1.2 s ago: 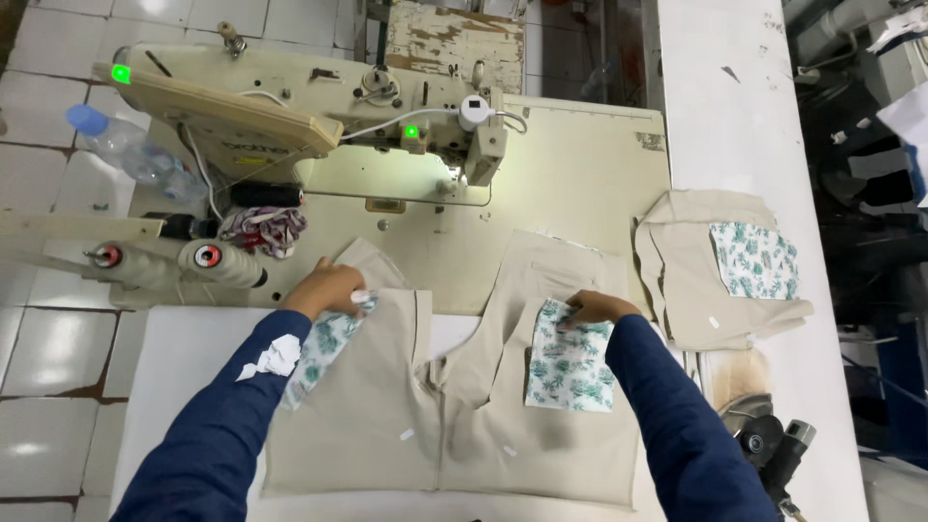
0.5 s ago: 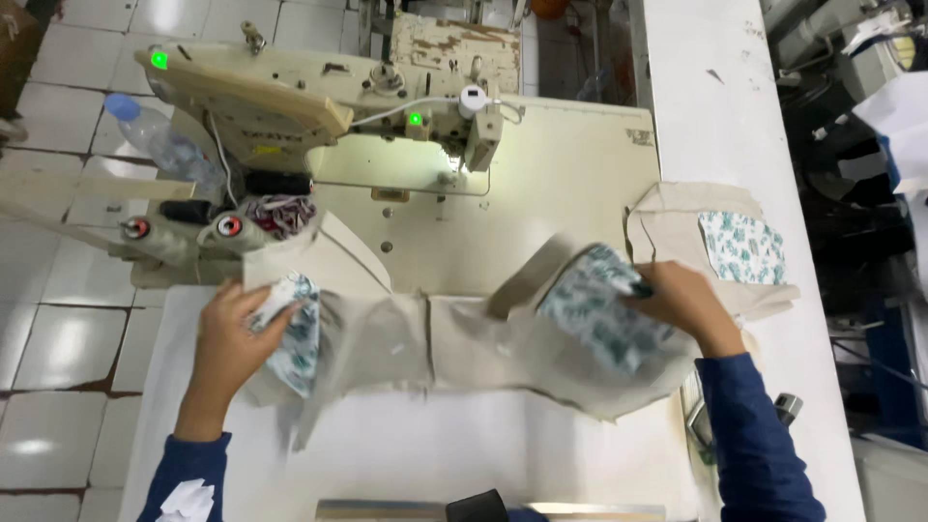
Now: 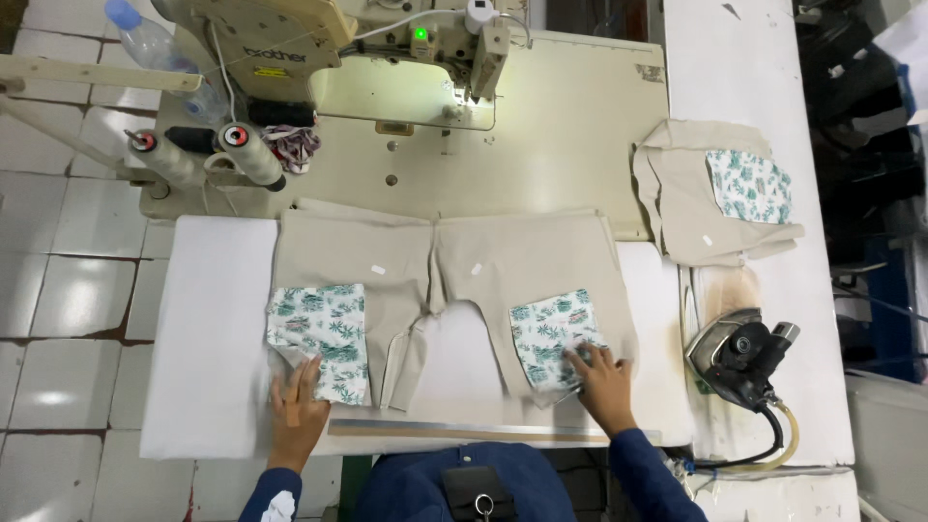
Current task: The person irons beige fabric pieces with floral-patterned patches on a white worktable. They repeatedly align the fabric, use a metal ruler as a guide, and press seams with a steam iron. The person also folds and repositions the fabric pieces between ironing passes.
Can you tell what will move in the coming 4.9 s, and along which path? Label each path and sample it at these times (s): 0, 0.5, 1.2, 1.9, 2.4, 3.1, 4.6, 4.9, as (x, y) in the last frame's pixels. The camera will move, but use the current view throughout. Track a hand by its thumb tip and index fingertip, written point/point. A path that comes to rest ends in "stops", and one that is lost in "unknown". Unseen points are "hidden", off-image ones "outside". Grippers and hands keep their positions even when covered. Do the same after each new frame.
beige fabric piece with floral pockets: (442, 297) (479, 249) (477, 326) (500, 332) (498, 335) (501, 337) outside outside
black steam iron: (740, 357) (740, 357) (740, 357) (731, 353) (640, 388) (636, 381) (744, 342) (744, 342)
left hand: (327, 390)/(316, 415) (333, 252)/(327, 256) (496, 400)/(507, 389) (446, 358)/(404, 344) (446, 361)/(401, 368) (472, 384)/(421, 364) (503, 366)/(505, 364) (519, 381)/(527, 377)
right hand: (588, 380)/(568, 349) (551, 312)/(556, 287) (519, 390)/(508, 381) (760, 324)/(761, 338) (630, 370)/(638, 376) (632, 363)/(637, 369) outside outside

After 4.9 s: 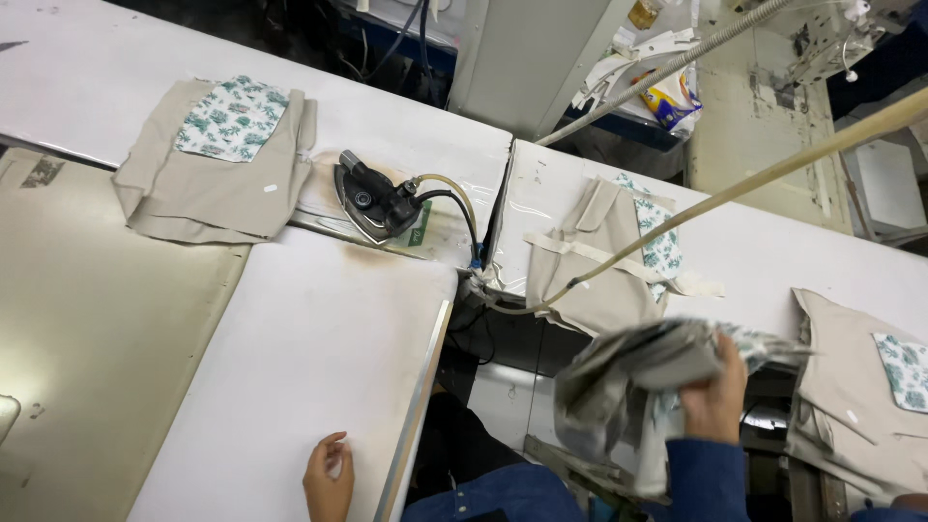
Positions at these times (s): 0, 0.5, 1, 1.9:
beige fabric piece with floral pockets: (652, 391) (620, 265) hidden hidden
beige fabric piece with floral pockets: (218, 160) (218, 160) (218, 160) (291, 318)
left hand: (344, 447)/(344, 435) (334, 415)/(320, 401) (338, 411)/(318, 403) (325, 446)/(298, 435)
right hand: (711, 330)/(709, 330) (579, 322)/(592, 295) (294, 213)/(315, 180) (207, 274)/(170, 223)

